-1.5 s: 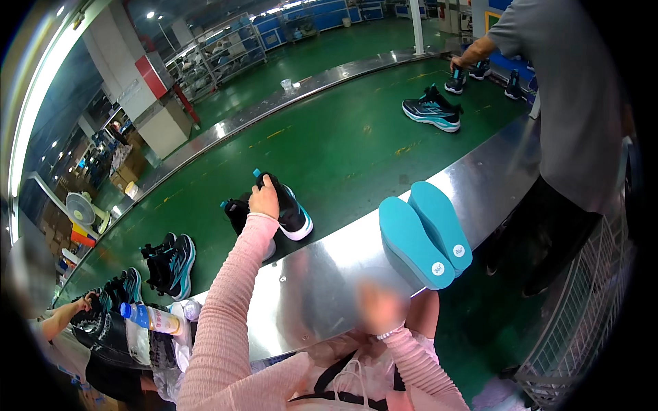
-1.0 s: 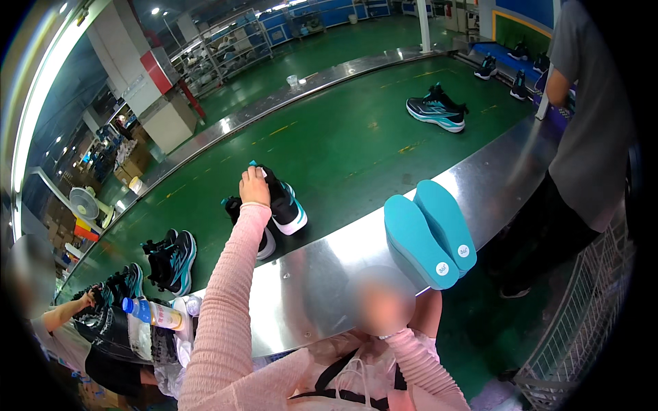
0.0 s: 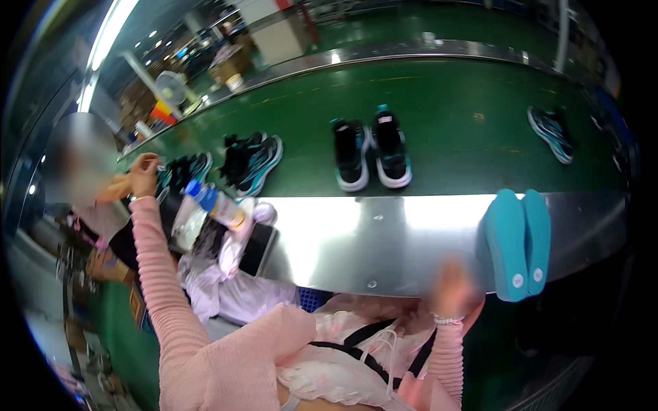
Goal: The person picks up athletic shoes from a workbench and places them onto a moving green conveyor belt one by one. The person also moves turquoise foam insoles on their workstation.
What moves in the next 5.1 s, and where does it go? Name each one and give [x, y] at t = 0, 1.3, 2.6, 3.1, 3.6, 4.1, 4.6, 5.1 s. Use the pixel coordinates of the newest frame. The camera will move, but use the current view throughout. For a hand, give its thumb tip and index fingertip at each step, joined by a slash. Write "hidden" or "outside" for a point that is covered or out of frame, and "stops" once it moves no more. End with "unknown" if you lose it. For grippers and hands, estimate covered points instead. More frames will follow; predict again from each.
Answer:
black and turquoise athletic shoe: [551, 134] [551, 134] [422, 154] [427, 159] [422, 164] [398, 150] [401, 160] [390, 159]
turquoise foam insole: [507, 245] [507, 245] [504, 239] [511, 207] hidden hidden hidden hidden
left hand: [156, 160]/[155, 157] [435, 195]/[430, 177] [434, 184]/[429, 174] [409, 127]/[405, 127] [413, 142]/[410, 140] [389, 142]/[391, 141] [399, 144]/[401, 132] [391, 161]/[389, 154]
right hand: [449, 268]/[450, 261] [547, 151]/[558, 143] [498, 260]/[521, 244] [506, 234]/[514, 225] [427, 163]/[430, 162] [385, 150]/[394, 149] [410, 191]/[413, 186] [444, 250]/[443, 249]

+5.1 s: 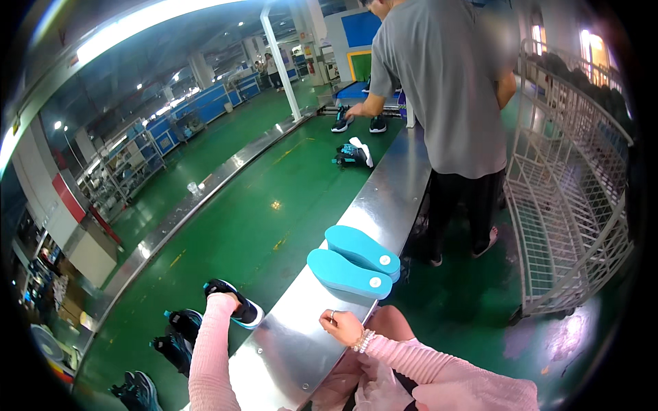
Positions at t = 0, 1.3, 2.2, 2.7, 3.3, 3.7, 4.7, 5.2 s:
black and turquoise athletic shoe: [236, 305] [224, 313] [188, 343] stops
black and turquoise athletic shoe: [354, 155] [354, 155] [354, 155] [354, 155] [234, 303] [230, 309] [216, 313] [217, 322]
turquoise foam insole: [362, 250] [362, 250] [362, 250] [361, 243] [289, 257] hidden hidden hidden
left hand: [235, 308]/[231, 305] [208, 315]/[204, 311] unknown
right hand: [323, 322]/[323, 321] [293, 219]/[298, 213] [248, 299]/[246, 288] [370, 257]/[378, 237] [305, 260]/[318, 263] [232, 307]/[242, 305] [249, 327]/[245, 323] [317, 340]/[314, 336]

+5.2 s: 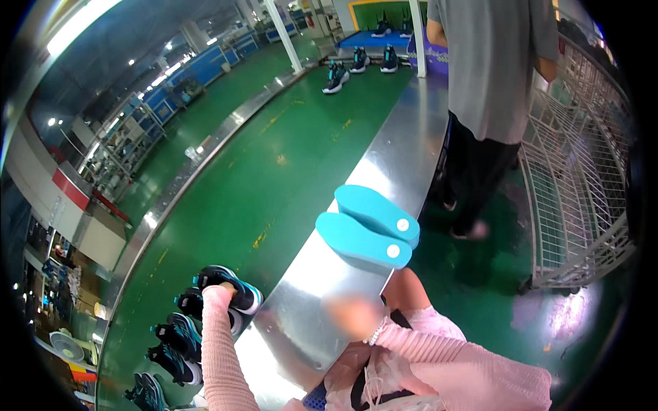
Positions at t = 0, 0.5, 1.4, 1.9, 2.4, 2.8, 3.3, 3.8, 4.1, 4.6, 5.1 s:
left hand: [239, 291]/[234, 287] [222, 282]/[211, 273] [193, 283]/[191, 282] outside outside [211, 359]/[209, 355] [304, 273]/[297, 269] [307, 269]/[301, 268] [303, 273]/[301, 269] [309, 267]/[301, 264] [310, 265]/[303, 262]
right hand: [338, 307]/[334, 302] [338, 318]/[335, 312] [347, 319]/[343, 314] [352, 314]/[347, 311] [377, 256]/[372, 259] [360, 238]/[356, 245] [351, 234]/[349, 216] [390, 195]/[391, 185] [382, 207]/[385, 193] [398, 191]/[400, 180] [402, 188]/[404, 178]

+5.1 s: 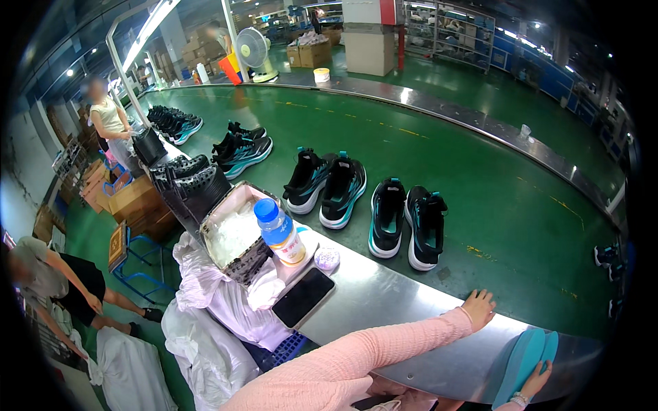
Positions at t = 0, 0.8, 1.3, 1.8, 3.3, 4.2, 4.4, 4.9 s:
left hand: [491, 314]/[490, 305] [493, 315]/[492, 307] [493, 314]/[491, 307] [494, 315]/[489, 312] [490, 318]/[485, 319] [466, 305]/[457, 302] [466, 305]/[457, 303] [470, 300]/[457, 299]

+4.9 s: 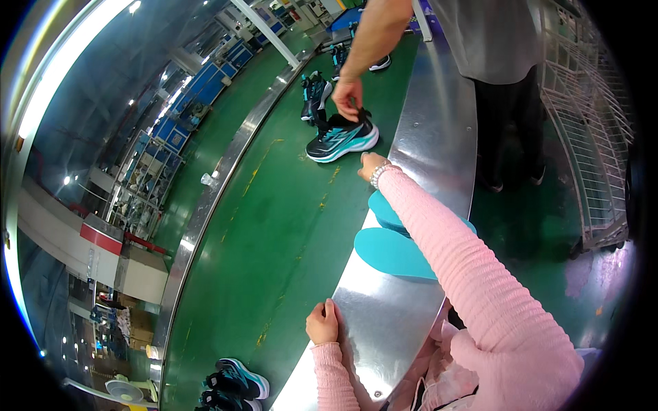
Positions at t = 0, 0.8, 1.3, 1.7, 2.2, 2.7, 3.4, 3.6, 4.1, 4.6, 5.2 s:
black and turquoise athletic shoe: [342, 139] [298, 205] [286, 279] [289, 282] [295, 277] [286, 293] [278, 293] stops
turquoise foam insole: [396, 254] [396, 254] [396, 254] [405, 243] [341, 276] hidden hidden hidden hidden hidden hidden
left hand: [327, 302]/[328, 311] [331, 295]/[323, 295] [322, 286]/[299, 280] [305, 289]/[297, 287] [274, 270]/[267, 268] [279, 283]/[267, 273] [268, 281]/[260, 274] [263, 279]/[249, 273] [271, 275]/[267, 276] [276, 286]/[266, 277] [279, 291]/[268, 282]
right hand: [361, 170]/[363, 161] [298, 213]/[302, 210] [374, 280]/[358, 255] [425, 258]/[411, 224] [375, 282]/[366, 268] [294, 285]/[294, 280] [283, 294]/[286, 292] [312, 291]/[308, 287] [392, 305]/[386, 301] [382, 314]/[378, 306] [383, 313]/[380, 306]

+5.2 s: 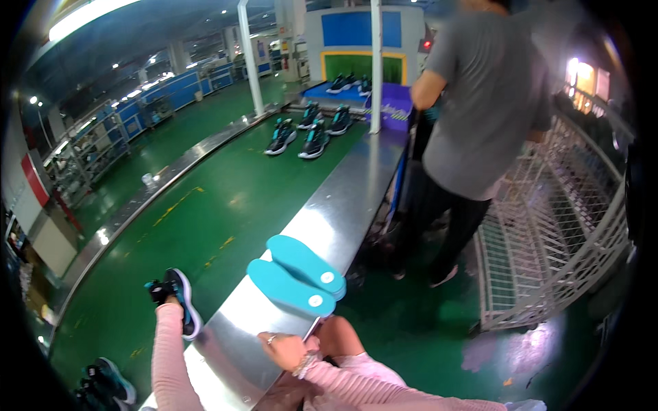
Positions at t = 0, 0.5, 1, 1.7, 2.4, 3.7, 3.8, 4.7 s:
black and turquoise athletic shoe: [180, 303] [163, 313] [169, 311] [156, 311] [154, 323] stops
black and turquoise athletic shoe: hidden [224, 202] [255, 193] [192, 275] [173, 305] [173, 305] [173, 305] [177, 299]
turquoise foam insole: [306, 264] [306, 264] [306, 264] [306, 264] [296, 255] [190, 286] [186, 290] hidden
left hand: [179, 302]/[170, 292] [160, 304]/[150, 295] [166, 310]/[176, 309] [158, 302]/[147, 291] [133, 296]/[134, 299] [79, 376]/[77, 374] [80, 351]/[79, 348] [165, 295]/[155, 290]
right hand: [263, 342]/[263, 337] [242, 268]/[238, 265] [282, 186]/[281, 182] [209, 287]/[213, 278] [305, 256]/[304, 232] [187, 279]/[190, 284] [185, 290]/[187, 292] [174, 316]/[177, 312]

